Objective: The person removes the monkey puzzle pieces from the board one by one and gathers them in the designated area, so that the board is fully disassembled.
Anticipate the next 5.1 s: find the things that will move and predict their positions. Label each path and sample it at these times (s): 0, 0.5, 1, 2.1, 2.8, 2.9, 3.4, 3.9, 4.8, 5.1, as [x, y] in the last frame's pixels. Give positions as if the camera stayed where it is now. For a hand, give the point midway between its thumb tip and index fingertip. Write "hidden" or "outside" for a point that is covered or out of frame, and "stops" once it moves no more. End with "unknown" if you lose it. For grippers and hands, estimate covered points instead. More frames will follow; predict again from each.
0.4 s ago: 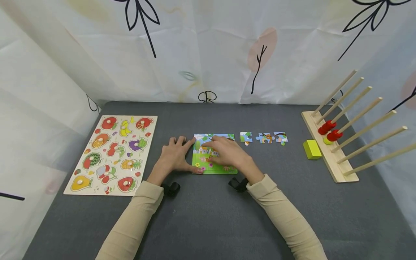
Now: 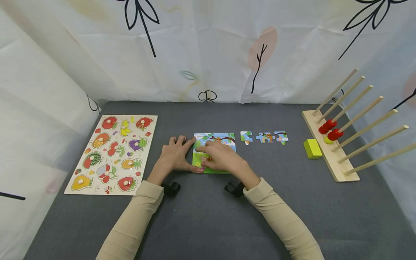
jigsaw piece with a house picture: [200, 152] [203, 152] [207, 152] [212, 151] [242, 142] [245, 141] [261, 144] [262, 148] [246, 150] [246, 150]
right hand: [198, 159] [208, 168] [211, 163] [212, 153] [237, 144] [241, 144] [257, 146] [258, 149] [241, 152] [241, 152]

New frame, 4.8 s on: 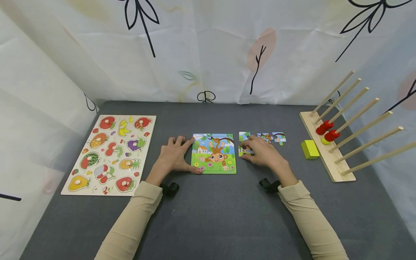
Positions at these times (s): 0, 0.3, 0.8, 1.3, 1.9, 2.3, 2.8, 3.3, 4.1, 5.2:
jigsaw piece with the monkey's body: [214, 152] [214, 152] [214, 152] [214, 152] [214, 152] [213, 152] [213, 153] [214, 153] [216, 152] [257, 149]
right hand: [240, 152] [240, 153] [239, 152] [229, 149] [209, 153] [208, 155] [207, 154] [208, 154] [214, 147] [254, 148]

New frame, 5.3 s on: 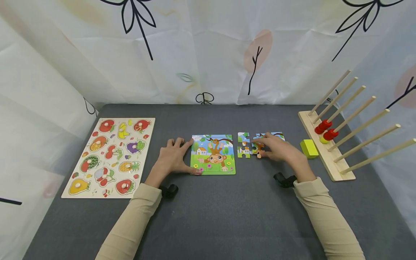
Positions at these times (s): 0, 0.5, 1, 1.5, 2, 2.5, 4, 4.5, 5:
blue-green jigsaw piece with the monkey's ear: [227, 154] [227, 154] [227, 154] [227, 154] [227, 154] [225, 154] [226, 153] [235, 152] [239, 153]
right hand: [255, 150] [255, 152] [255, 151] [244, 151] [225, 152] [219, 156] [221, 156] [231, 154] [235, 155]

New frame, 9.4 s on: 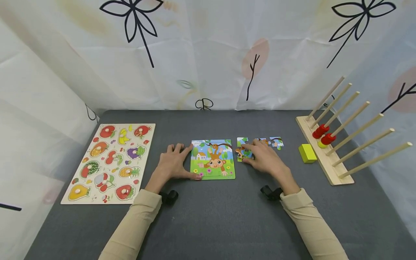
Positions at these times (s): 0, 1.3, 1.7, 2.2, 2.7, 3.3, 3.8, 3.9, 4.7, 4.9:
blue-green jigsaw piece with the monkey's ear: [242, 153] [277, 154] [281, 156] stops
green jigsaw corner piece with flowers: [198, 170] [198, 170] [198, 170] [199, 171] [199, 172] [199, 171] [200, 171] [200, 170] [212, 168] [220, 167]
right hand: [242, 155] [266, 152] [218, 158] [198, 174] [196, 176] [196, 174] [196, 175] [196, 175] [211, 170] [218, 169]

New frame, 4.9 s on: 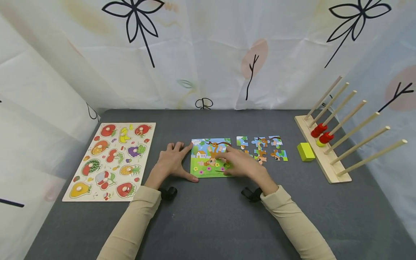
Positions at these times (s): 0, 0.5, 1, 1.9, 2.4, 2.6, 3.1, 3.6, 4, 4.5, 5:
green jigsaw corner piece with flowers: [220, 165] [229, 165] [244, 169] [245, 169] [246, 168] stops
right hand: [218, 168] [227, 168] [241, 172] [236, 169] [218, 169] [212, 170] [205, 173] stops

